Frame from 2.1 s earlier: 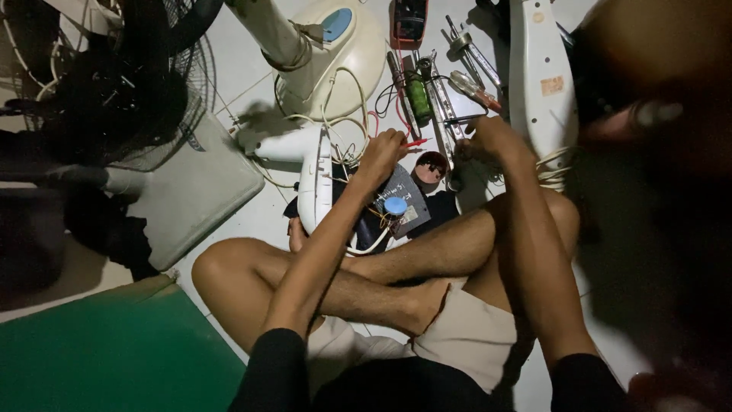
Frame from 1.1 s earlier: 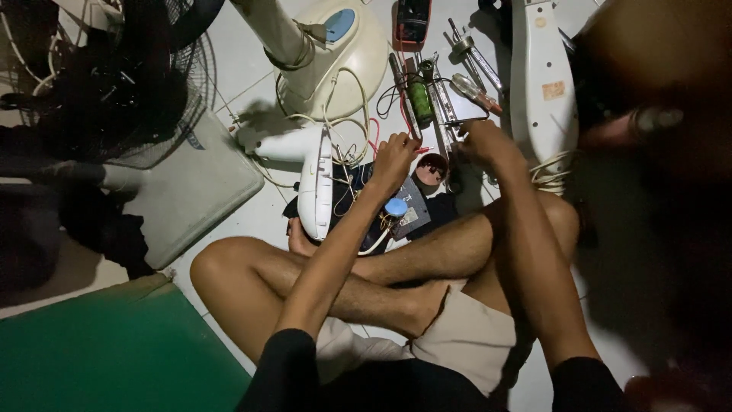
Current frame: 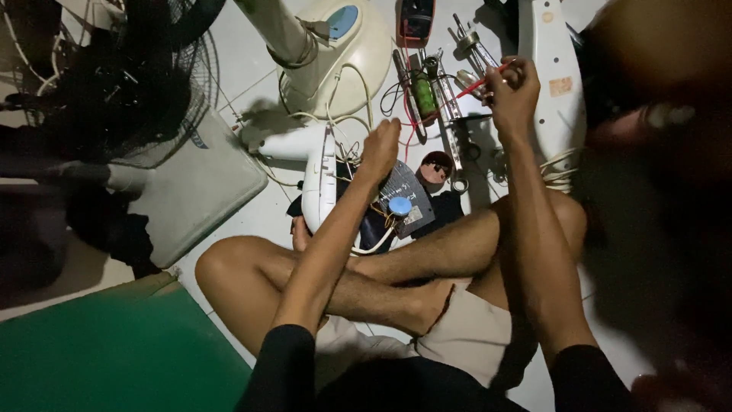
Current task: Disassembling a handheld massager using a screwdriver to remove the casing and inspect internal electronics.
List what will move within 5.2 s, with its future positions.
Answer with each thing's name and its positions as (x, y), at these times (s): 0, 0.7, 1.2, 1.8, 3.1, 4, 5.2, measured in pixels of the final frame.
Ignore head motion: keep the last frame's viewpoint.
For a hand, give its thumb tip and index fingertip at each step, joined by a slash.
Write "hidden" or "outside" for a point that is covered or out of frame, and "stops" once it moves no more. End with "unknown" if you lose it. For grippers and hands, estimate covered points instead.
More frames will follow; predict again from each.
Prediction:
red multimeter probe: (480, 84) (423, 148) (423, 148) (414, 145) (417, 121) (402, 125) (402, 125)
black multimeter probe: hidden hidden hidden (462, 122) (451, 110) (461, 117) (461, 117)
left hand: (397, 132)/(395, 131) (406, 126)/(414, 120) (380, 134)/(385, 119) (406, 150)/(413, 140) (409, 125)/(408, 119) (274, 167)/(269, 147) (312, 169)/(308, 161)
right hand: (489, 72)/(496, 64) (447, 143)/(449, 137) (441, 144)/(448, 139) (463, 122)/(463, 117) (452, 120)/(448, 113) (410, 214)/(407, 199) (395, 194)/(397, 186)

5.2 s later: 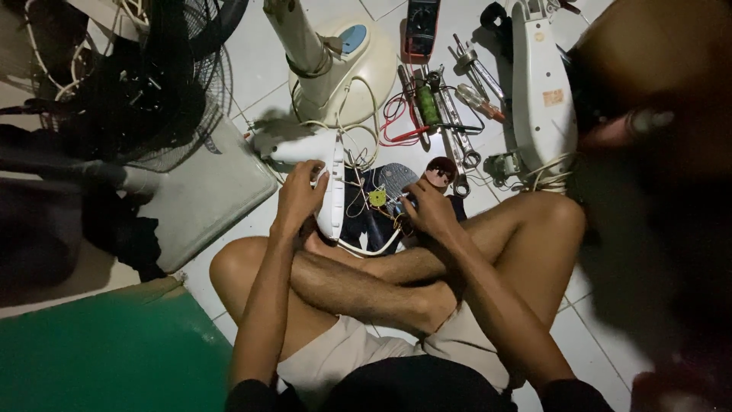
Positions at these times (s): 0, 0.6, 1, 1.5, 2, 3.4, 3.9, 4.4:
wired timer switch with round blue knob: (405, 204) (405, 201) (405, 201) (409, 209) (409, 209) (409, 209) (406, 202) (392, 211)
left hand: (326, 175)/(321, 167) (325, 173)/(322, 166) (324, 172)/(321, 165) (339, 164)/(340, 146) (423, 151)/(425, 131) (409, 152)/(420, 125) (292, 170)/(284, 150) (321, 179)/(316, 166)
right hand: (403, 200)/(404, 193) (403, 199)/(403, 194) (403, 200)/(403, 194) (430, 176)/(429, 167) (457, 141)/(446, 127) (459, 132)/(448, 114) (415, 198)/(412, 185) (391, 219)/(390, 204)

